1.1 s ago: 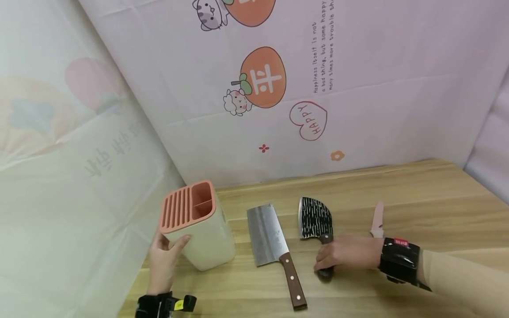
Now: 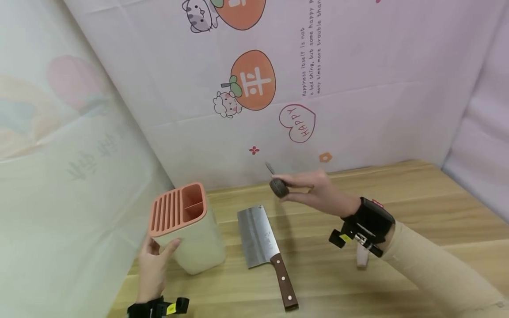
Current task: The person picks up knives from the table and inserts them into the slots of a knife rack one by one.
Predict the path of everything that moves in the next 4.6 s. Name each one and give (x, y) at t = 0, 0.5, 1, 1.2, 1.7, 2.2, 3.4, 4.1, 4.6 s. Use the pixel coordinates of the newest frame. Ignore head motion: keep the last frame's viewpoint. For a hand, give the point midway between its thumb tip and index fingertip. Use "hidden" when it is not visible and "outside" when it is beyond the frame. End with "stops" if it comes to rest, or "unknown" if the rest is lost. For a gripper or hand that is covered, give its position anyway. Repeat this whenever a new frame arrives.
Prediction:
black patterned cleaver with dark handle: (275, 180) (251, 156) (194, 158) (177, 164) (163, 182) (151, 196) (158, 201) stops
right hand: (280, 190) (257, 146) (201, 135) (181, 142) (160, 155) (138, 167) (188, 181) (253, 248) (286, 289)

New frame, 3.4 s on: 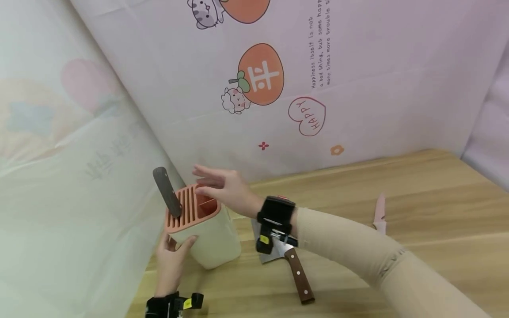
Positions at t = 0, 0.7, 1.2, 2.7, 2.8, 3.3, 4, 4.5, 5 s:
steel cleaver with brown wooden handle: (279, 248) (279, 248) (279, 248) (277, 242) (277, 242) (277, 242) (278, 239) (278, 220) (270, 191)
right hand: (200, 179) (267, 244) (301, 285) (303, 286) (302, 286) (299, 286) (303, 277) (299, 253) (279, 202)

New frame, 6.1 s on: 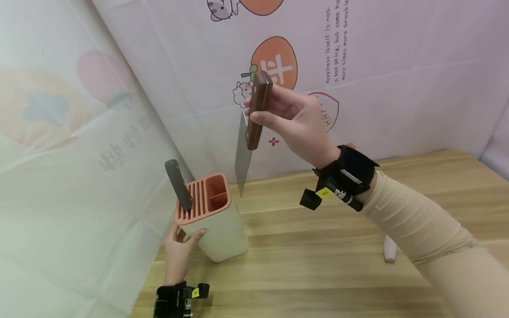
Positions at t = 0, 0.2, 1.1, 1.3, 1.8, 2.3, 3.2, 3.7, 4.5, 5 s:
steel cleaver with brown wooden handle: (249, 141) (237, 137) (199, 156) (199, 157) (184, 158) (190, 184) (191, 195) (191, 193) stops
right hand: (257, 105) (244, 99) (197, 117) (195, 120) (167, 118) (175, 163) (187, 182) (191, 182) (229, 215) (301, 221)

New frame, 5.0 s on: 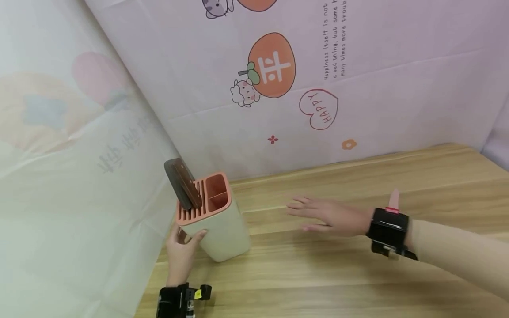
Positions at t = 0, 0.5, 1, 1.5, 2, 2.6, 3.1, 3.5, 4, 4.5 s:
small pink knife: (394, 202) (394, 202) (394, 202) (394, 202) (402, 225) (380, 203) (355, 199) (343, 191) (320, 171) (292, 149)
right hand: (300, 221) (365, 239) (389, 255) (393, 253) (395, 253) (378, 228) (356, 203) (343, 194) (328, 161) (305, 132)

